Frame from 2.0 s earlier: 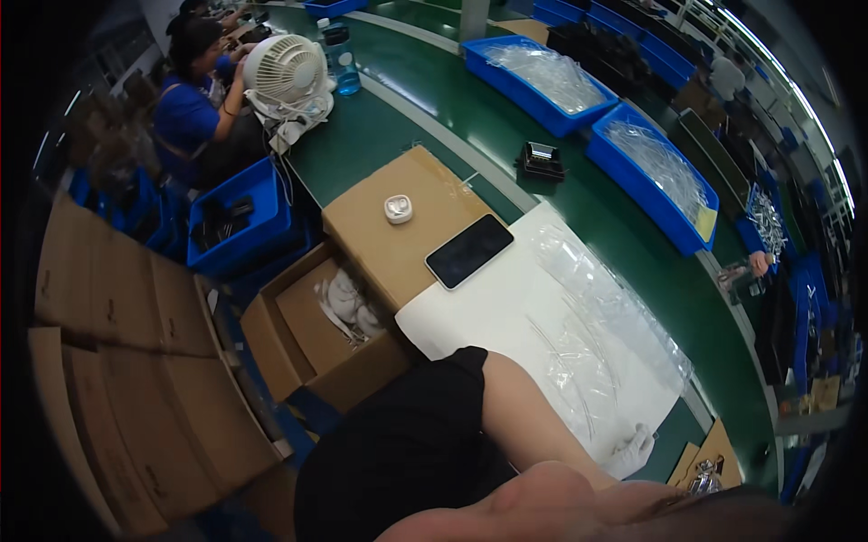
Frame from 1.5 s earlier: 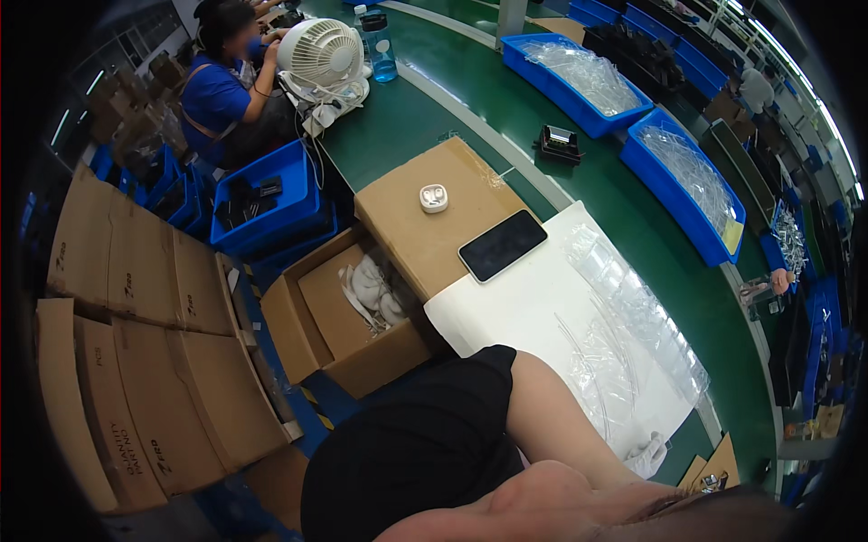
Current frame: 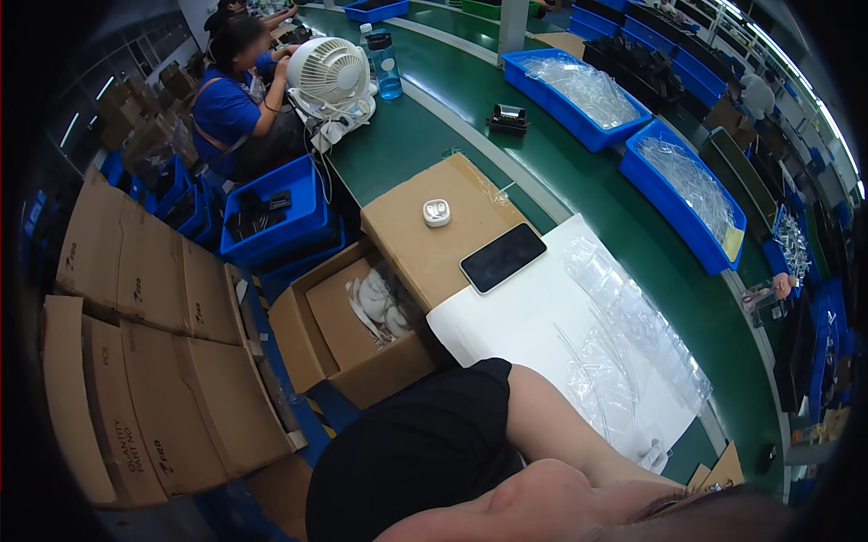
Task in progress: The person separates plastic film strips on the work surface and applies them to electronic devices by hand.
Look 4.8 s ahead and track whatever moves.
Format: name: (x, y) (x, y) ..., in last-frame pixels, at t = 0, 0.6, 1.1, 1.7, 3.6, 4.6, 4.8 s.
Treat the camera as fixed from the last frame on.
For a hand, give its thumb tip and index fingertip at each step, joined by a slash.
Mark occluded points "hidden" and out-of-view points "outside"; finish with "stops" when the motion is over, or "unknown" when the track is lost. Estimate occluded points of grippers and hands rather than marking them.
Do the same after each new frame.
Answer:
left hand: outside/(713, 529) outside (648, 537)/(693, 525) outside (489, 432)/(418, 390) (454, 448)/(460, 339) (461, 450)/(457, 351)
right hand: outside outside outside outside (646, 439)/(643, 436) stops

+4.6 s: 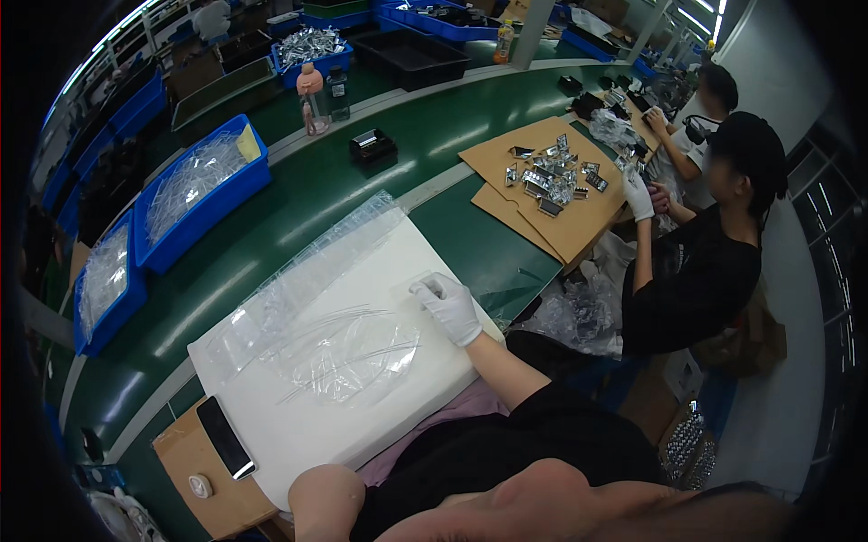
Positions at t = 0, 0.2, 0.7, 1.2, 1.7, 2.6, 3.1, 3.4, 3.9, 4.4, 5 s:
black device with reflector: (372, 145) (372, 145) (372, 145) (372, 145) (372, 145) (372, 145) (237, 230) (238, 220) (307, 325) (303, 334) (280, 266)
small clear plastic plate: (410, 293) (407, 293) (409, 291) (407, 292) (409, 292) (414, 293) (419, 294) (413, 282) (361, 296) (349, 305) hidden
right hand: (416, 290)/(414, 294) (414, 291)/(413, 295) (414, 290)/(417, 298) (413, 291)/(414, 297) (415, 291)/(415, 297) (423, 286)/(420, 288) (427, 287)/(423, 284) (425, 274)/(418, 269) (361, 291)/(359, 300) (357, 302)/(355, 308) (370, 314)/(367, 311)

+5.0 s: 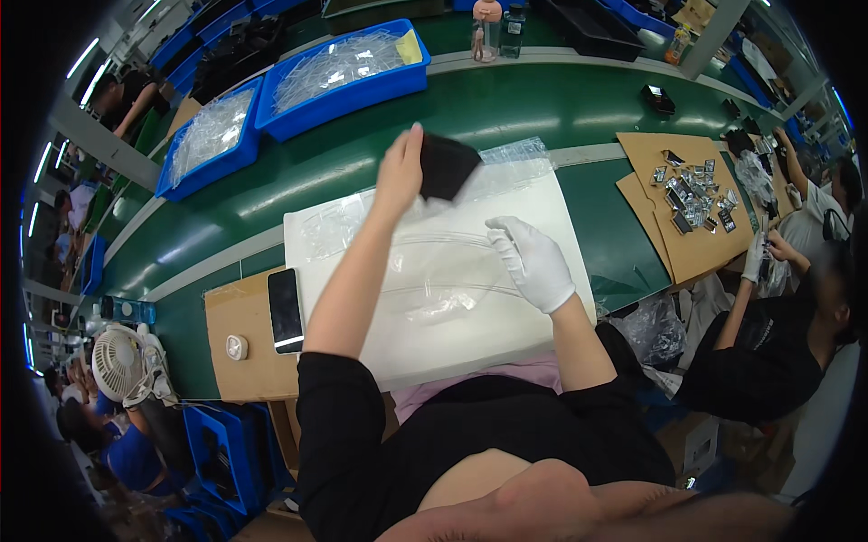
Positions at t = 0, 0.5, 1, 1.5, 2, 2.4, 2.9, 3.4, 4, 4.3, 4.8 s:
black device with reflector: (445, 167) (265, 171) stops
black device with reflector: (658, 100) (658, 100) (658, 100) (658, 100) (658, 100) (658, 100) (658, 100) (658, 100) (658, 100) (581, 80) (514, 148)
crumpled clear plastic film: (437, 282) (437, 282) (418, 307) (457, 321) (466, 316) (483, 317) (506, 299) (476, 279) stops
small clear plastic plate: hidden hidden hidden hidden hidden (524, 257) (575, 244) (593, 232) (609, 233) (612, 238) (558, 212)
left hand: (421, 134)/(427, 148) (400, 216)/(381, 205) (419, 282)/(405, 282) (445, 297)/(414, 288) (452, 299)/(425, 287) (475, 291)/(454, 288) (492, 275)/(478, 270) (462, 239)/(464, 222) (519, 129)/(527, 109) (507, 132)/(509, 114) (453, 153)/(496, 169)
right hand: (495, 248)/(492, 244) (452, 276)/(445, 251) (429, 309)/(429, 241) (472, 290)/(471, 228) (493, 266)/(487, 224) (522, 256)/(527, 220) (598, 239)/(593, 217) (600, 244)/(604, 225) (618, 235)/(620, 224) (613, 240)/(611, 231) (557, 216)/(555, 209)

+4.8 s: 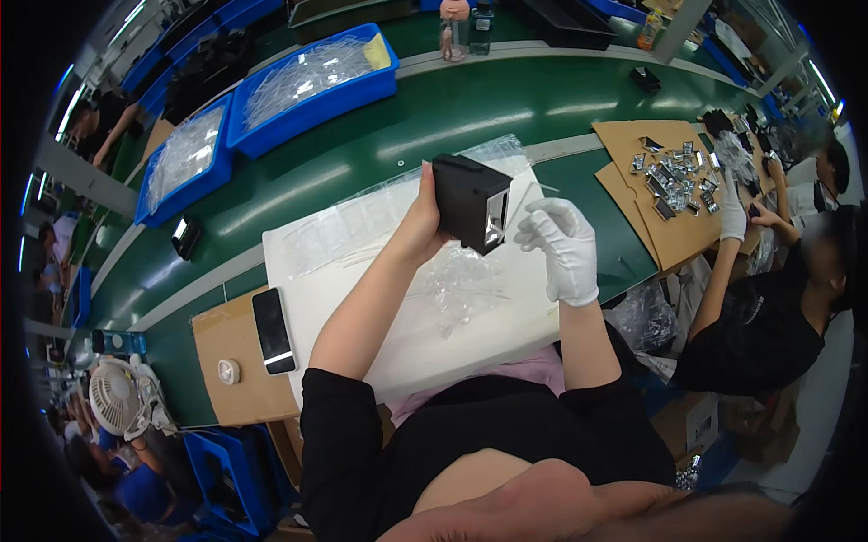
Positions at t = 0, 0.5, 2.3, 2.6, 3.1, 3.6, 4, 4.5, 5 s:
black device with reflector: (471, 203) (425, 254) (170, 252) stops
crumpled clear plastic film: (461, 287) (461, 287) (459, 330) (474, 330) (480, 328) (487, 331) (468, 336) (469, 305) (468, 327)
small clear plastic plate: (537, 211) (498, 236) hidden hidden hidden hidden hidden hidden hidden
small clear plastic plate: hidden hidden hidden hidden (545, 249) (566, 243) (603, 228) (529, 260) hidden
left hand: (425, 159)/(470, 171) (413, 184)/(462, 205) (474, 275)/(469, 260) (468, 254)/(471, 265) (467, 256)/(471, 265) (479, 264)/(481, 274) (489, 298)/(484, 288) (464, 255)/(466, 240) (476, 272)/(483, 271)
right hand: (536, 215)/(533, 208) (500, 239)/(498, 238) (478, 281)/(491, 237) (504, 260)/(501, 238) (543, 241)/(515, 229) (591, 227)/(561, 208) (629, 219)/(608, 200) (520, 268)/(518, 238) (481, 300)/(490, 236)

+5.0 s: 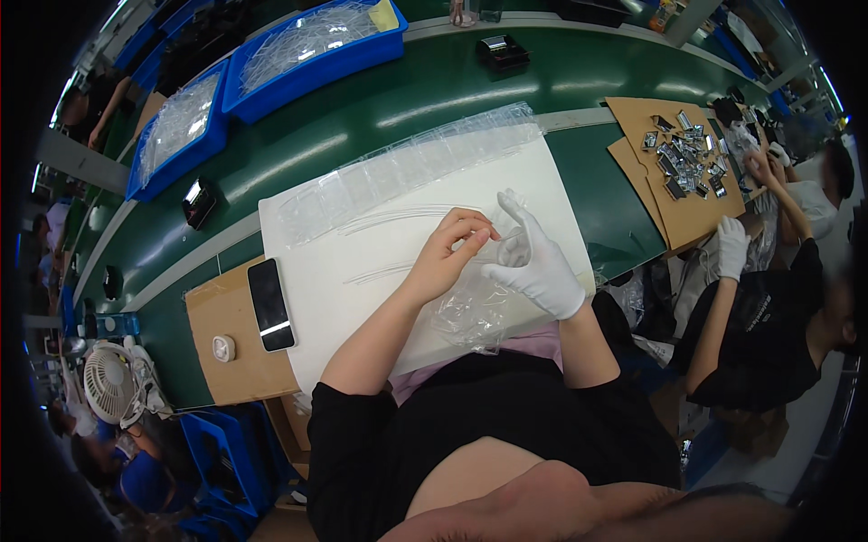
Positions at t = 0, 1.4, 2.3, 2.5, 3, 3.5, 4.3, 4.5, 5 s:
black device with reflector: (502, 53) (502, 53) (502, 53) (502, 53) (351, 81) (457, 162) (443, 245) (419, 177) (247, 174)
crumpled clear plastic film: (477, 298) (471, 283) (669, 281) hidden hidden hidden hidden hidden hidden
left hand: (488, 240)/(495, 239) (474, 243)/(477, 210) (475, 248)/(478, 224) (462, 225)/(465, 208) (356, 115)/(352, 92) (410, 128)/(428, 135) (412, 191)/(435, 198) (392, 151)/(398, 154) (429, 177)/(412, 138)
right hand: (492, 270)/(503, 203) (491, 263)/(488, 233) (666, 290)/(674, 289) (593, 277)/(598, 275) (592, 296)/(597, 287) (624, 206)/(604, 218) (468, 228)/(463, 226) (468, 231)/(471, 215) (476, 236)/(474, 215)

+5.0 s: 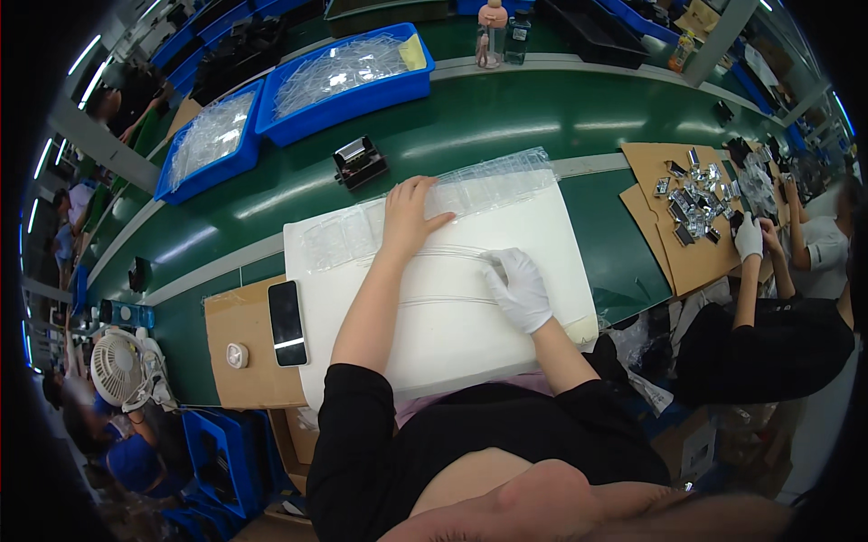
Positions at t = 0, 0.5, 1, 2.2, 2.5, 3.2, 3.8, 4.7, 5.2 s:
film strip of clear plates: (423, 214) (415, 223) (414, 228) (458, 292) stops
left hand: (448, 215)/(433, 176) (446, 232)/(447, 194) (455, 234)/(461, 204) (486, 271)/(490, 251) (495, 270)/(501, 254) (504, 272)/(507, 259) (509, 267)/(511, 257) (533, 259)/(522, 249) (562, 251)/(543, 241)
right hand: (487, 275)/(487, 254) (495, 196)/(495, 174) (585, 207)/(587, 199) (521, 301)/(522, 272) (520, 304)/(520, 277) (536, 300)/(538, 298) (533, 300)/(536, 302) stops

